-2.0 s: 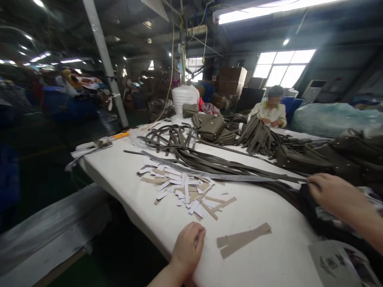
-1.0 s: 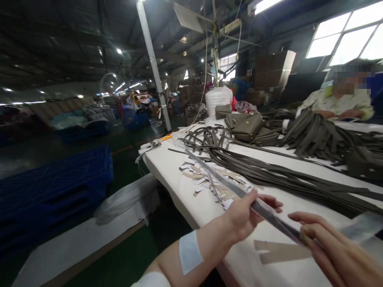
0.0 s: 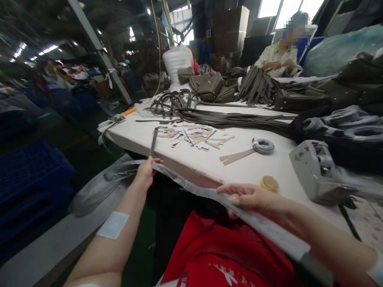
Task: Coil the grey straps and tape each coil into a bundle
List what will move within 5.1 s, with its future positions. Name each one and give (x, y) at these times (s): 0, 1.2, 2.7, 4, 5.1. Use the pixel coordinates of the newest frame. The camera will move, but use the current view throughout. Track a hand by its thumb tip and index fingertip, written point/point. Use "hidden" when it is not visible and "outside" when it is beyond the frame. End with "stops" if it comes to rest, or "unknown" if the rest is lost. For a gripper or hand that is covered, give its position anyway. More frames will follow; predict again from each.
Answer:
grey strap in translucent sleeve: (194, 189) (214, 167) (182, 262) (209, 199) (214, 201)
left hand: (151, 155)/(158, 159) (217, 164)/(217, 172) (177, 257)/(167, 277) (208, 205)/(206, 220) (206, 207)/(203, 227)
right hand: (230, 196)/(220, 189) (257, 147)/(257, 141) (194, 254)/(197, 257) (220, 193)/(219, 200) (217, 197)/(212, 181)

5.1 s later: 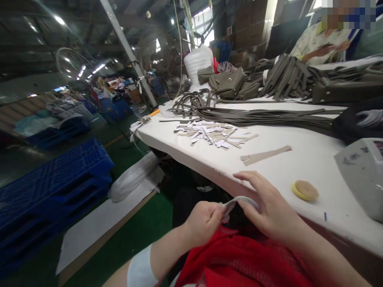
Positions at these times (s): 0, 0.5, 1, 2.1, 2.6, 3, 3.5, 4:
grey strap in translucent sleeve: (235, 202) (231, 208) (227, 217) (208, 179) (219, 191) (215, 198) (206, 175) (214, 202)

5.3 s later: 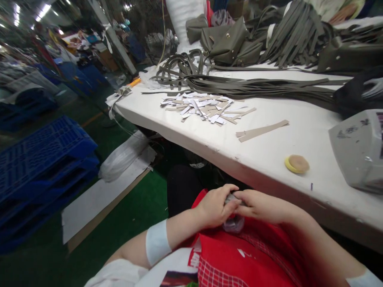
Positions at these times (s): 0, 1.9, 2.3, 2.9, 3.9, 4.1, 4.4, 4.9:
grey strap in translucent sleeve: (233, 214) hidden (222, 224) (224, 226) (225, 226) (227, 233) (231, 233) (229, 230)
white and brown paper strip: hidden (233, 102) (242, 196) hidden hidden (232, 217) (235, 210) (231, 208)
right hand: (231, 209)/(232, 211) (245, 101)/(243, 103) (258, 199)/(259, 196) (264, 259)/(255, 258) (245, 249)/(239, 248) (243, 225)/(235, 219) (237, 205)/(236, 209) (229, 208)/(226, 212)

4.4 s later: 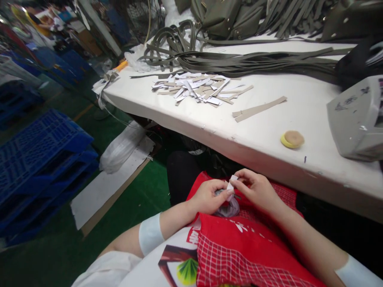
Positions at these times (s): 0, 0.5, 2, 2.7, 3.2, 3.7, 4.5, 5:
grey strap in translucent sleeve: (227, 204) (225, 201) (230, 195) (243, 177) (251, 165) (257, 172) (250, 174) (234, 167)
white and brown paper strip: (231, 184) (227, 183) (228, 190) (245, 172) (249, 162) (256, 170) (249, 171) (233, 165)
left hand: (232, 192)/(231, 199) (227, 187)/(229, 193) (237, 196)/(232, 190) (251, 165)/(248, 169) (257, 159)/(249, 160) (264, 166)/(256, 170) (256, 166)/(250, 170) (239, 161)/(235, 164)
right hand: (232, 180)/(232, 183) (225, 183)/(223, 187) (237, 189)/(230, 190) (250, 188)/(253, 163) outside (382, 155)/outside outside outside

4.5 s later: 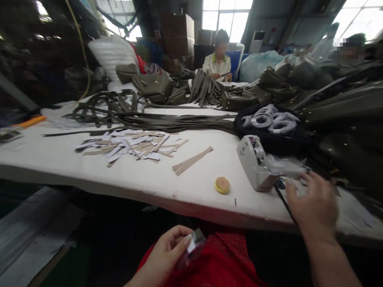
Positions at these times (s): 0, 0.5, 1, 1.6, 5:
grey strap in translucent sleeve: (193, 246) (173, 246) (183, 251) (180, 252) hidden
white and brown paper strip: (191, 243) (171, 244) (181, 250) (178, 251) hidden
piece of clear tape: hidden (275, 170) (280, 181) (183, 255) hidden
left hand: (194, 235)/(195, 237) (175, 238)/(177, 237) (183, 246)/(186, 243) (185, 247)/(186, 241) unknown
right hand: (285, 183)/(296, 174) (277, 166)/(274, 168) (276, 182)/(275, 185) (186, 257)/(184, 264) unknown

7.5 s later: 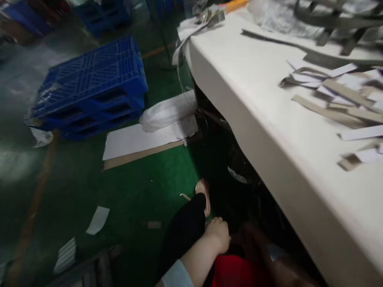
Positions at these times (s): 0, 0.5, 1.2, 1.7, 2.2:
empty translucent sleeve: hidden hidden (228, 196) outside hidden
left hand: (233, 236)/(230, 229) (218, 180)/(219, 178) (241, 218)/(238, 217) outside unknown

